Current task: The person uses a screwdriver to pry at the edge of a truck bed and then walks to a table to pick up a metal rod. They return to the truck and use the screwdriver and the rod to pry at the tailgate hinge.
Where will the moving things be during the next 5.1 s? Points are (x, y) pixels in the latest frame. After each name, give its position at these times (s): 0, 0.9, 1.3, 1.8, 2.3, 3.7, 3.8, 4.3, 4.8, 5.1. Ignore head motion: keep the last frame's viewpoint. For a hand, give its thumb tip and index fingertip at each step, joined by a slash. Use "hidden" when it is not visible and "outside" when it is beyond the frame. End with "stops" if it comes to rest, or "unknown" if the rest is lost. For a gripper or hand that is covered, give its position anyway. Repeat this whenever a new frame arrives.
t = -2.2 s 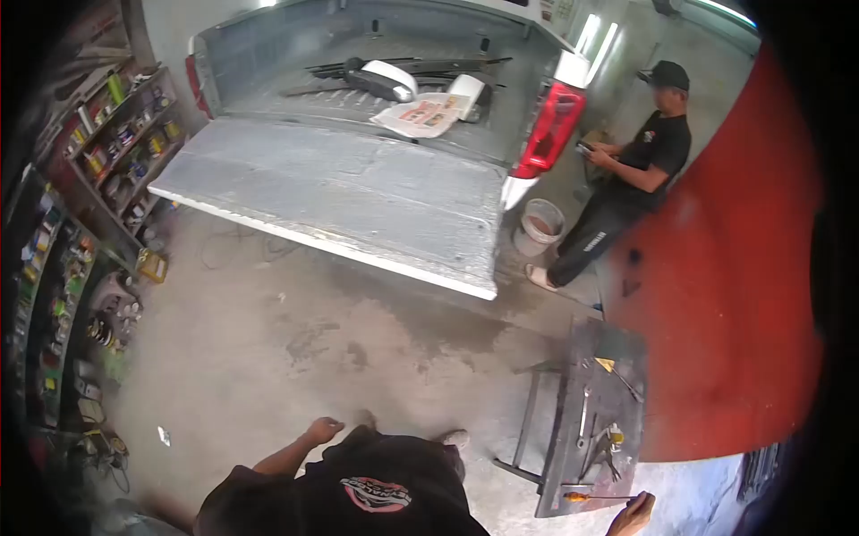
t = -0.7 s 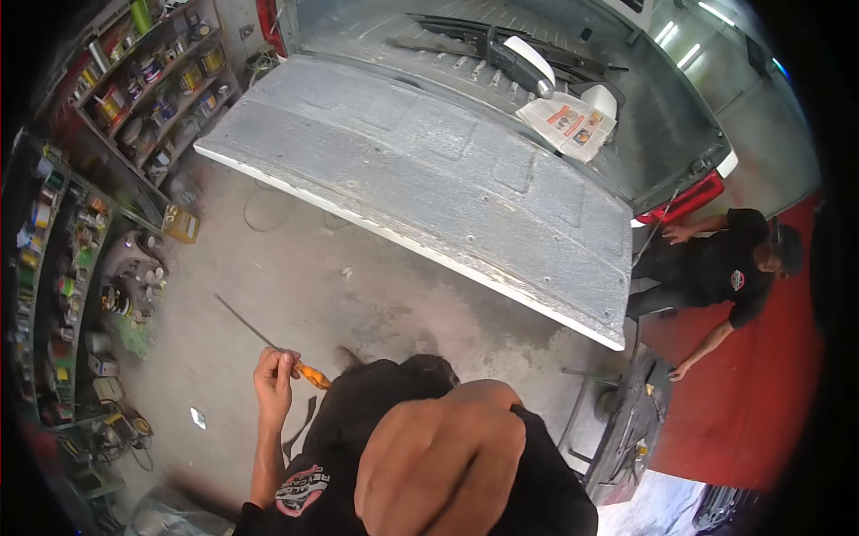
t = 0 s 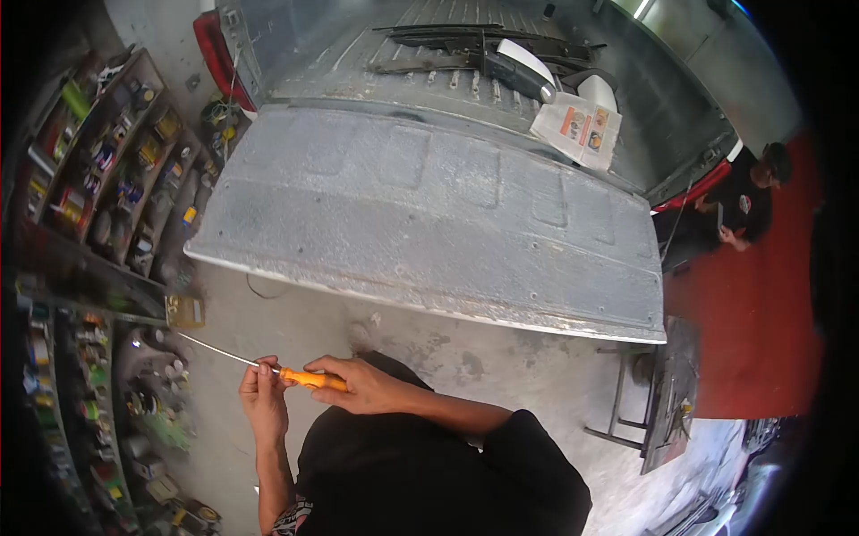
orange-handled screwdriver: (266, 367) (247, 150) (256, 68) (298, 104) (295, 96) stops
left hand: (258, 364)/(272, 355) (204, 128)/(218, 127) (224, 58)/(235, 54) (263, 97)/(270, 96) (264, 91)/(263, 91) (267, 90)/(270, 92) stops
right hand: (315, 396)/(309, 369) (288, 160)/(282, 172) (280, 67)/(280, 80) (319, 97)/(316, 111) (322, 91)/(318, 103) (327, 90)/(324, 103) (327, 92)/(325, 105) (320, 90)/(324, 93) (316, 88)/(316, 102) (310, 100)/(318, 90)

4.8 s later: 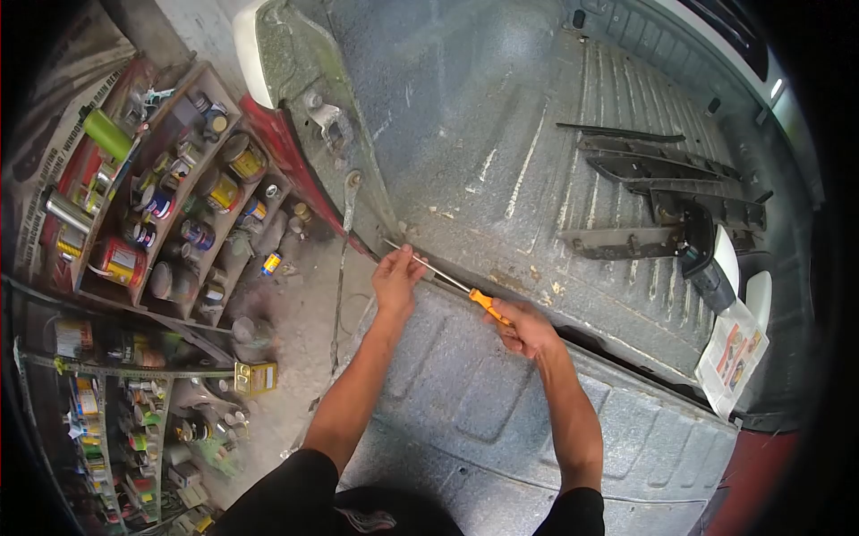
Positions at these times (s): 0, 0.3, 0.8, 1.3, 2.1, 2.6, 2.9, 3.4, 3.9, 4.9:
left hand: (406, 245)/(408, 252) (403, 248)/(409, 250) (404, 248)/(410, 249) (402, 247)/(408, 251) (398, 245)/(406, 247) (398, 249)/(406, 249) (402, 247)/(407, 249) (402, 246)/(408, 249) (399, 247)/(406, 247) (379, 237)/(387, 236)
right hand: (496, 302)/(488, 321) (481, 320)/(495, 300) (496, 307)/(502, 290) (499, 314)/(495, 289) (485, 299)/(491, 280) (481, 317)/(488, 286) (484, 314)/(493, 287) (490, 308)/(493, 304) (488, 314)/(490, 297) (488, 313)/(490, 291)

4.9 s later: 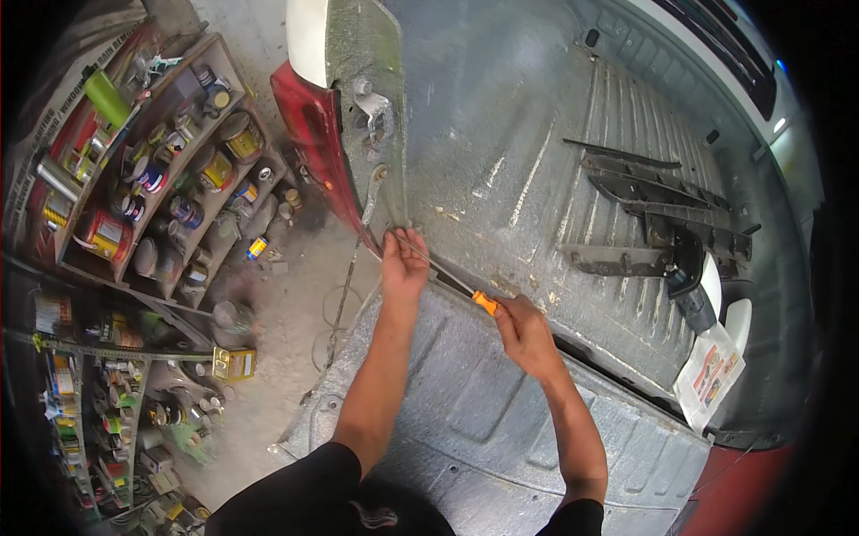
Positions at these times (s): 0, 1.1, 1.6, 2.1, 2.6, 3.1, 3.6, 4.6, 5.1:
orange-handled screwdriver: (458, 283) (480, 309) (459, 291) (457, 288) (465, 285) (469, 278) stops
left hand: (385, 233)/(394, 232) (393, 241)/(405, 236) (401, 244)/(406, 242) (400, 242)/(403, 242) (404, 239)/(406, 240) (403, 238)/(407, 238) (402, 236)/(406, 238) (405, 241)/(411, 242) (407, 242)/(411, 240)
right hand: (494, 317)/(497, 296) (512, 357)/(517, 342) (492, 325)/(492, 314) (502, 311)/(488, 319) (504, 327)/(514, 313) (515, 309)/(518, 296) (505, 316)/(501, 313) (498, 320)/(502, 304) (495, 312)/(500, 295)

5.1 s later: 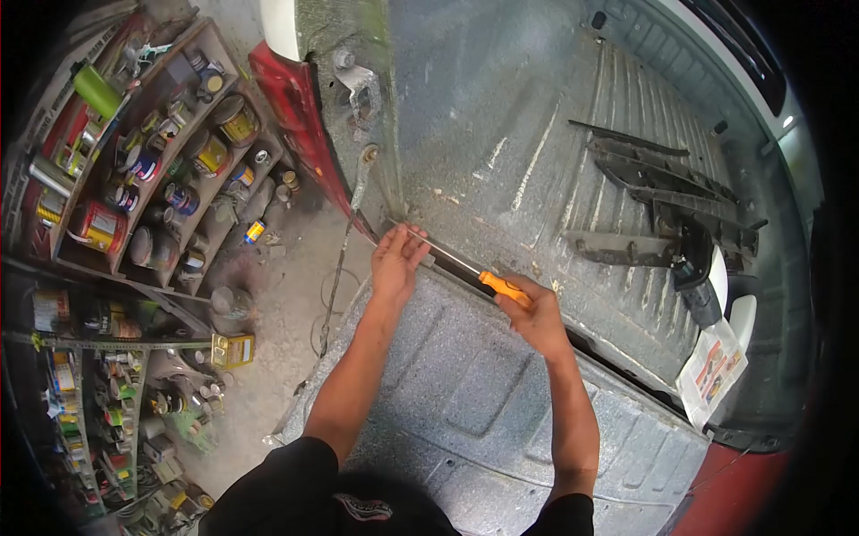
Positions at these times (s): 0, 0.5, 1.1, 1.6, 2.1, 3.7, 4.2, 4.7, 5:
orange-handled screwdriver: (464, 265) (459, 270) (458, 271) (456, 272) (519, 319) (439, 346) (513, 484) outside outside
left hand: (402, 227)/(407, 225) (400, 228)/(407, 225) (400, 229)/(408, 225) (380, 217)/(388, 215) (382, 215)/(385, 216) unknown
right hand: (495, 302)/(501, 284) (490, 316)/(494, 302) (488, 311)/(493, 286) (492, 313)/(497, 292) (528, 366)/(537, 350) (443, 387)/(448, 373) (500, 516)/(504, 500) outside outside

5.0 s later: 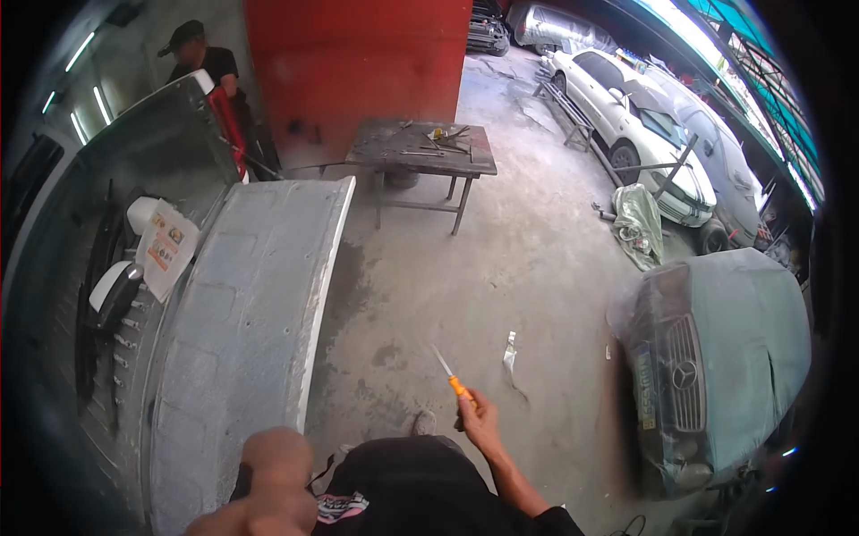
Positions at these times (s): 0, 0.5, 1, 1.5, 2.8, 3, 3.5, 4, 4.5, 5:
orange-handled screwdriver: (451, 375) (504, 293) (523, 256) (535, 232) hidden hidden hidden (421, 252) (297, 354) (207, 436)
dark-handled metal rod tool: (399, 127) (399, 127) (399, 127) (399, 127) (396, 136) (397, 124) (469, 231) (493, 344) (424, 463) outside
right hand: (460, 394)/(456, 390) (514, 307)/(509, 315) (515, 309)/(515, 321) (535, 227)/(535, 240) (476, 128)/(477, 130) (479, 133)/(479, 135) (491, 155)/(490, 157) (452, 239)/(448, 241) (330, 333)/(321, 332) (231, 426)/(230, 423)

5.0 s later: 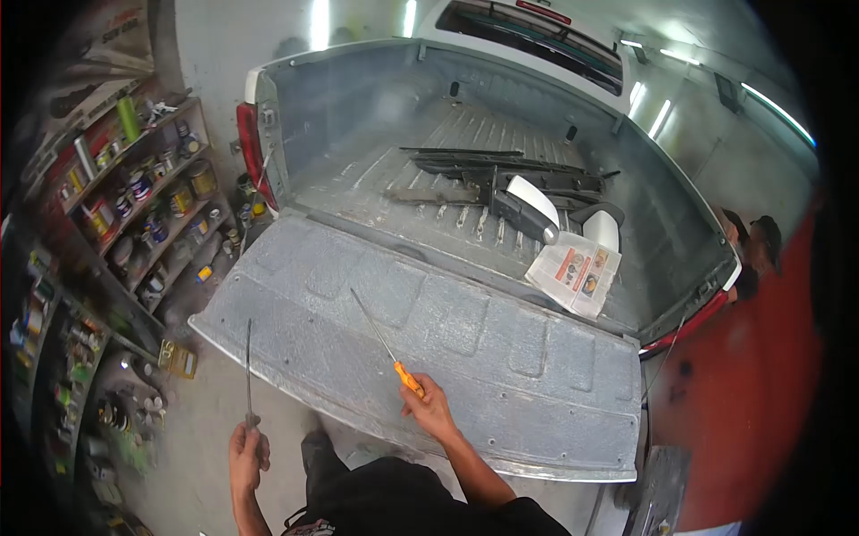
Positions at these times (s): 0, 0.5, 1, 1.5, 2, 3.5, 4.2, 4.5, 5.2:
orange-handled screwdriver: (389, 351) (339, 295) (345, 273) stops
dark-handled metal rod tool: (248, 395) (224, 265) (247, 251) (260, 234) (238, 242) (269, 205) stops
left hand: (254, 428)/(255, 418) (215, 294)/(219, 287) (236, 272)/(239, 272) (248, 250)/(248, 253) (237, 255)/(232, 263) (260, 218)/(264, 223) (270, 223)/(267, 228) (263, 222)/(264, 228) (264, 223)/(257, 212)
right hand: (399, 386)/(403, 379) (340, 327)/(349, 327) (350, 295)/(357, 297) (355, 293)/(360, 301) stops

